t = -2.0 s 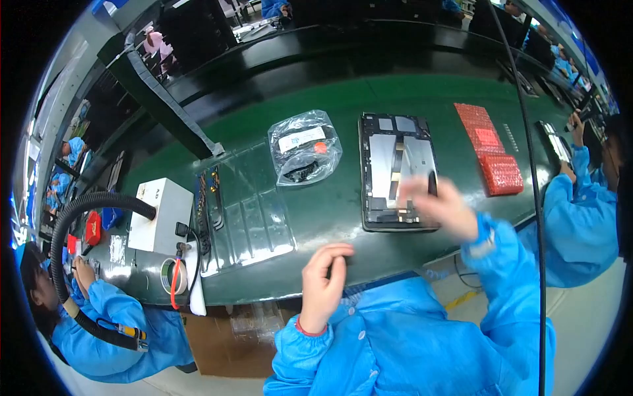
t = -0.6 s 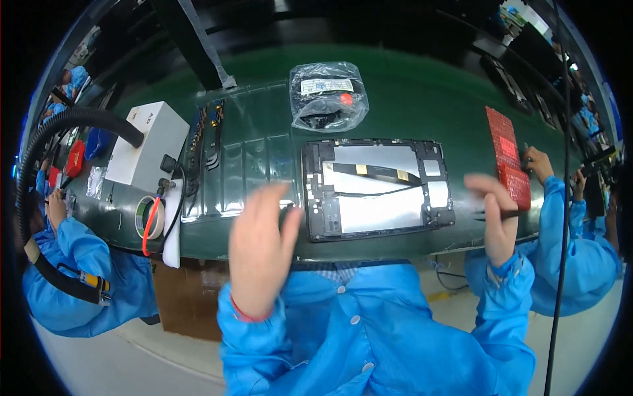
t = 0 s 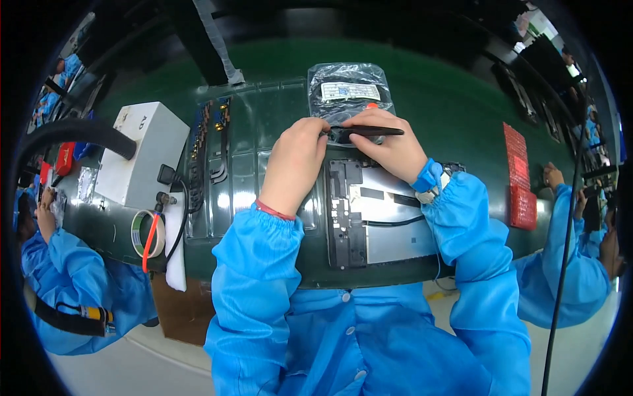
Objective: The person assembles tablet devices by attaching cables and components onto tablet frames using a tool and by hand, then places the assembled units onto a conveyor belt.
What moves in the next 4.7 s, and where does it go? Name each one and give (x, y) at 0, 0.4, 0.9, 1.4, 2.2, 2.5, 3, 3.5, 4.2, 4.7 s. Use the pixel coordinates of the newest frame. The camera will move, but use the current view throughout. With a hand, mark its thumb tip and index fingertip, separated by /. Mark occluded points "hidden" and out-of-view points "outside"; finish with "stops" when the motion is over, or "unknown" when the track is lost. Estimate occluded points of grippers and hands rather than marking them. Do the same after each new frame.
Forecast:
black tweezers: (371, 131) (383, 133) (388, 132) (439, 287) (174, 302) (456, 249) (451, 154) (448, 166) stops
left hand: (323, 137)/(325, 126) (327, 139)/(328, 126) (324, 136)/(327, 125) (225, 200)/(234, 163) (146, 312)/(141, 296) (246, 227)/(250, 190) (395, 168)/(397, 154) (390, 175)/(404, 161) (392, 168)/(402, 156) (390, 172)/(401, 156)
right hand: (353, 138)/(347, 124) (361, 137)/(358, 126) (364, 134)/(359, 122) (411, 306)/(401, 281) (155, 316)/(153, 316) (421, 261)/(408, 243) (430, 157)/(425, 151) (428, 169)/(423, 161) stops

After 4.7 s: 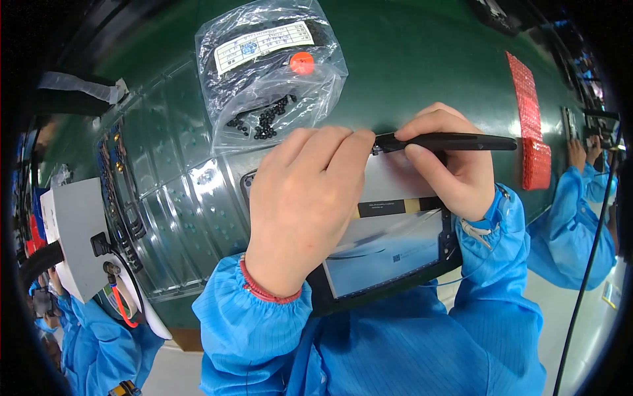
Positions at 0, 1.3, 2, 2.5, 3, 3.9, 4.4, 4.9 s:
black tweezers: (450, 143) (464, 90) (466, 93) (484, 130) (462, 146) (423, 208) (428, 187) (438, 203)
black flex cable: hidden hidden hidden (437, 161) (428, 119) (405, 136) (382, 145) (387, 134)
left hand: (346, 163)/(360, 135) (155, 194)/(151, 178) (74, 168)/(74, 154) (401, 180)/(434, 171) (408, 184)/(435, 168) (376, 165)/(397, 158) (163, 359)/(160, 358) (193, 335)/(185, 331)
right hand: (411, 148)/(402, 135) (451, 84)/(423, 73) (452, 88)/(432, 82) (452, 117)/(404, 112) (408, 163)/(405, 146) (407, 169)/(403, 151) (406, 163)/(396, 147) (408, 169)/(399, 151)

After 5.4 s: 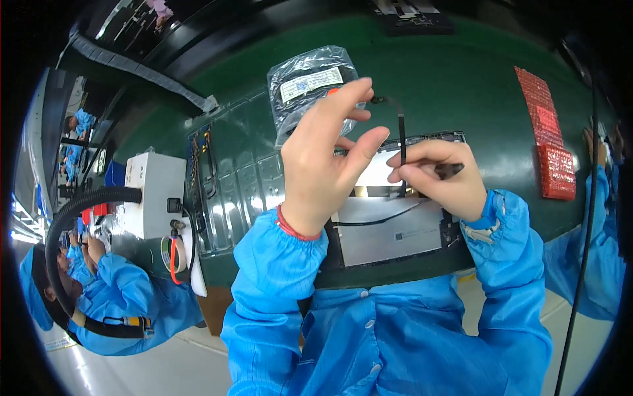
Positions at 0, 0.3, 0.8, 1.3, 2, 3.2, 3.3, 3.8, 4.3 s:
black tweezers: (445, 170) (445, 189) (468, 181) (468, 191) (468, 195) (482, 167) (491, 149) (491, 128) (512, 136)
black flex cable: (403, 139) (410, 161) (422, 185) (416, 177) (419, 181) (433, 179) (446, 161) (441, 151) hidden
left hand: (380, 131)/(365, 80) (384, 145)/(374, 108) (400, 163)/(409, 128) (391, 160)/(393, 146) (378, 157)/(387, 147) (354, 144)/(360, 134) (279, 126)/(279, 114) (216, 130)/(218, 124) (341, 107)/(350, 89)
right hand: (401, 171)/(390, 162) (402, 197)/(391, 180) (415, 166)/(411, 148) (414, 170)/(410, 151) (416, 171)/(411, 153) (428, 154)/(423, 144) (441, 134)/(436, 127) (449, 111)/(440, 105) (475, 100)/(471, 89)

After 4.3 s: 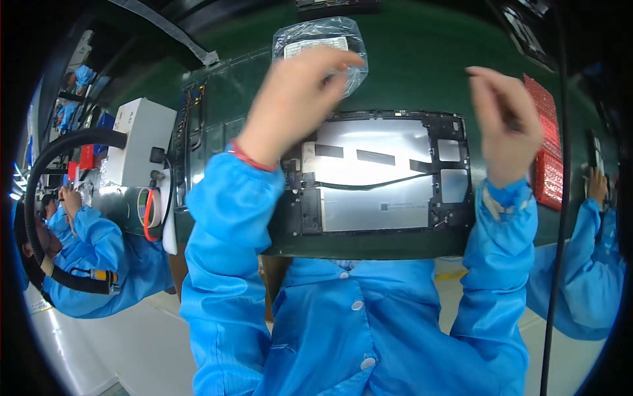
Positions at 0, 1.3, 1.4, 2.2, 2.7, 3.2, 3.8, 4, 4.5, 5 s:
open tablet frame with silver panel: (378, 173) (378, 173) (378, 173) (378, 173) (378, 173) (378, 173) (378, 173) (378, 173) (369, 174) (368, 184)
black tweezers: (512, 123) (478, 119) (490, 119) (493, 133) (478, 129) (473, 129) (486, 126) (434, 138) (406, 144) (409, 144)
black flex cable: hidden (405, 132) (408, 132) (423, 135) (412, 131) (411, 130) (407, 133) (407, 133) (407, 133) hidden
left hand: (340, 71)/(353, 55) (358, 119)/(385, 93) (356, 119)/(385, 95) (359, 131)/(380, 124) (362, 130)/(377, 126) (372, 137)/(383, 136) (362, 165)/(379, 154) (352, 256)/(374, 244) (358, 262)/(384, 236) (357, 261)/(379, 237)
right hand: (478, 83)/(476, 72) (434, 110)/(431, 99) (453, 105)/(450, 94) (466, 132)/(466, 118) (457, 129)/(458, 118) (454, 129)/(456, 118) (465, 109)/(461, 96) (434, 121)/(412, 102) (419, 130)/(389, 114) (412, 141)/(386, 125)

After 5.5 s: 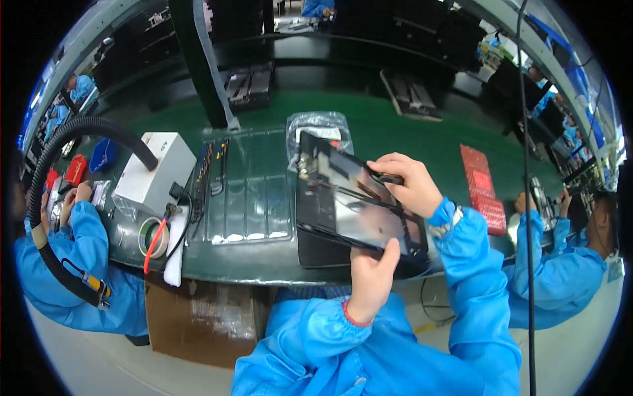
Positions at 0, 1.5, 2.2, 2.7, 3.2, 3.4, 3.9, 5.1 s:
open tablet frame with silver panel: (358, 198) (354, 209) (352, 217) (369, 213) (394, 178) (397, 162) (422, 96) (415, 94)
tablet back cover: (331, 252) (331, 252) hidden hidden hidden hidden (407, 106) (400, 103)
black tweezers: (389, 179) (379, 183) (419, 206) (456, 236) (478, 207) (445, 207) hidden hidden
black flex cable: hidden hidden (383, 196) (390, 189) (408, 149) (398, 139) hidden hidden
left hand: (396, 243)/(385, 219) (399, 234)/(399, 228) (301, 270)/(289, 246) (317, 273)/(308, 254) (348, 233)/(329, 204) (362, 216)/(343, 193) (379, 197)/(359, 156) (381, 211)/(379, 168)
right hand: (389, 182)/(372, 165) (385, 182)/(374, 171) (424, 204)/(401, 183) (437, 238)/(435, 223) (467, 194)/(459, 193) (435, 196)/(429, 192) (431, 110)/(434, 118) (417, 101)/(420, 108)

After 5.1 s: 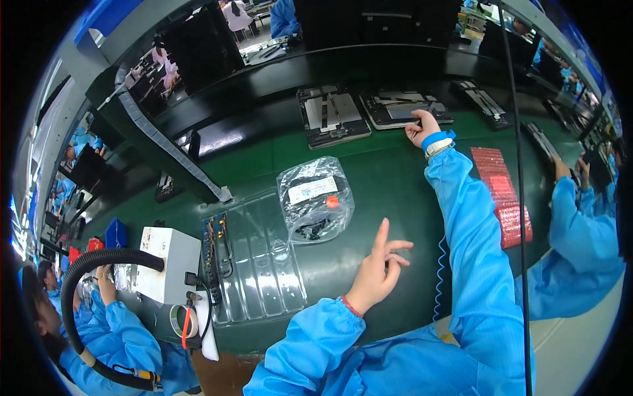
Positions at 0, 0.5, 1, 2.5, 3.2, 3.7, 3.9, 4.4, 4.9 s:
open tablet frame with silver panel: (405, 109) (345, 129) stops
black tweezers: hidden (362, 193) (347, 225) stops
left hand: (392, 260)/(381, 218) (367, 232)/(348, 209) (352, 231)/(350, 213) (363, 232)/(358, 215) stops
right hand: (410, 109)/(416, 116) (360, 200)/(354, 186) (355, 231)/(352, 218) (355, 232)/(345, 219) unknown

